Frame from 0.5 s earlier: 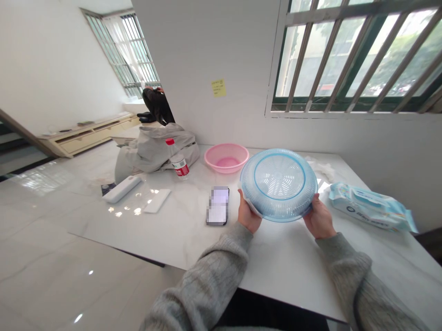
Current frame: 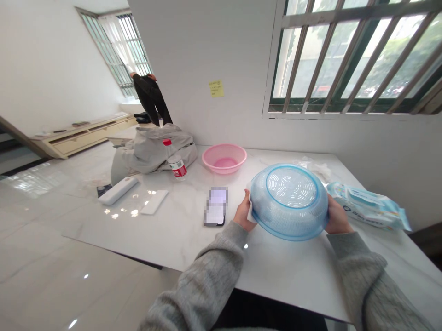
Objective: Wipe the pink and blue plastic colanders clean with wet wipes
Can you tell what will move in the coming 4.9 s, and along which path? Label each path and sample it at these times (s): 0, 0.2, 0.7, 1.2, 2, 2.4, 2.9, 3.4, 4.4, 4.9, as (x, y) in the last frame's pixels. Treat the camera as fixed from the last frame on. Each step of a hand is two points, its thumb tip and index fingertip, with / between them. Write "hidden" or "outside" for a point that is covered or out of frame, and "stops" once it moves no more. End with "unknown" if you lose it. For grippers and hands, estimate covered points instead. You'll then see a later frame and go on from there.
blue plastic colander: (288, 200) (284, 196) (282, 188) (280, 190) (280, 183) (290, 196) (276, 183) (274, 182) (275, 180) (271, 178)
left hand: (249, 188)/(266, 192) (244, 187)/(262, 187) (243, 189)/(260, 185) (242, 187)/(261, 187) (249, 190)/(262, 186) (252, 191)/(265, 191) (249, 191)/(257, 188) stops
right hand: (322, 189)/(318, 193) (320, 189)/(311, 191) (319, 189)/(308, 187) (324, 188)/(308, 188) (313, 191)/(303, 190) (319, 191)/(315, 187) (305, 195)/(299, 192) (304, 194)/(297, 194) (302, 197)/(301, 195) (302, 196)/(295, 195)

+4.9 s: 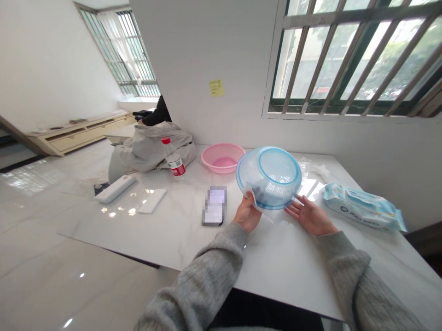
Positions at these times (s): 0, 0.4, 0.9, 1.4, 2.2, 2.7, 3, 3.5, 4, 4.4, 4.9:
blue plastic colander: (269, 178) (289, 195) (274, 180) (270, 183) (277, 190) (275, 186) (283, 187) (293, 193) (283, 192) (286, 192) (286, 186)
white wet wipe: (257, 201) (261, 212) (260, 204) (268, 211) (252, 204) (266, 211) (286, 225) (285, 219) (278, 218) (290, 213) (312, 199)
left hand: (251, 189)/(254, 186) (253, 189)/(261, 189) (252, 191)/(258, 186) (258, 195)/(267, 193) (248, 188)/(258, 189) (257, 195)/(272, 194) (301, 229)/(307, 221) (284, 228)/(296, 217) (283, 229)/(284, 211) (314, 243)/(305, 210) (328, 210)/(332, 192)

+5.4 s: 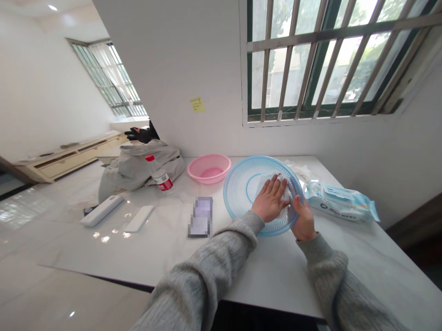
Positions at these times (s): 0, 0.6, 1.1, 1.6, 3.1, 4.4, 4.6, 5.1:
blue plastic colander: (262, 193) (265, 197) (263, 199) (264, 197) (265, 197) (265, 197) (266, 197) (273, 191)
white wet wipe: (275, 188) (255, 190) (249, 199) (251, 199) (254, 197) (259, 194) (260, 195) (270, 210)
left hand: (292, 202)/(289, 181) (267, 200)/(260, 179) (270, 218)/(257, 190) (266, 215)/(258, 189) (259, 211)/(262, 195) (260, 210)/(258, 188) (260, 210)/(259, 189) (273, 218)/(274, 205)
right hand: (295, 194)/(294, 179) (289, 195)/(293, 181) (286, 200)/(290, 181) (286, 200)/(291, 181) (286, 200)/(291, 181) (286, 200)/(291, 181) (286, 200)/(292, 181) (292, 202)/(304, 181)

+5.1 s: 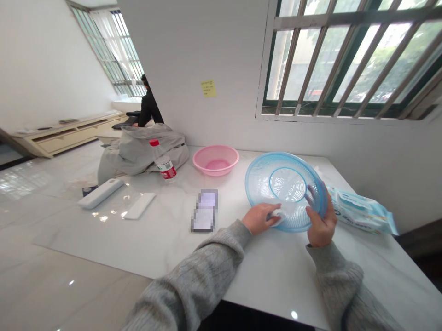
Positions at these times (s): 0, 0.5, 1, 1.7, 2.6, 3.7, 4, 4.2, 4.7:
blue plastic colander: (286, 191) (319, 176) (279, 196) (268, 184) (277, 183) (307, 179) (302, 178) (296, 180) (288, 182)
white wet wipe: (278, 211) (270, 202) (262, 193) (259, 213) (262, 203) (248, 180) (248, 187) (247, 191) (250, 193)
right hand: (307, 205)/(323, 184) (337, 204)/(362, 189) (302, 199)/(304, 185) (303, 203)/(311, 183) (283, 212)/(279, 205) (331, 192)/(325, 188) (330, 194)/(324, 189) (326, 196)/(319, 192) (315, 198)/(306, 198)

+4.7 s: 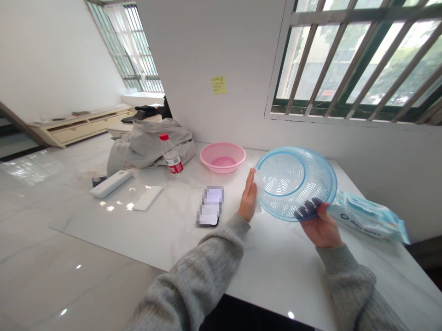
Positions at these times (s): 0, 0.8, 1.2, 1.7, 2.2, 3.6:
blue plastic colander: (296, 183) (296, 185) (288, 187) (287, 184) (285, 184) (289, 188)
white wet wipe: (257, 191) (253, 197) (242, 197) (247, 195) hidden (249, 193)
left hand: (256, 182)/(255, 171) (254, 186)/(252, 177) (244, 180)/(241, 181) (250, 180)/(246, 170) unknown
right hand: (323, 200)/(314, 200) (329, 199)/(322, 197) (319, 203)/(311, 199) (311, 208)/(306, 203) (309, 209)/(302, 202) (323, 199)/(315, 194)

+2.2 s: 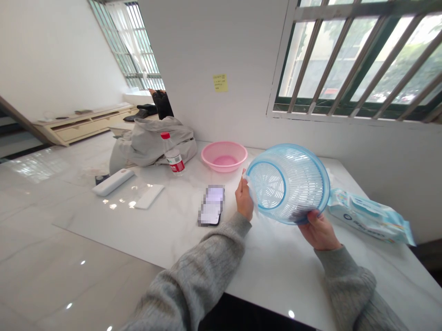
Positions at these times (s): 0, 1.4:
right hand: (312, 209)/(304, 202) (327, 199)/(318, 194)

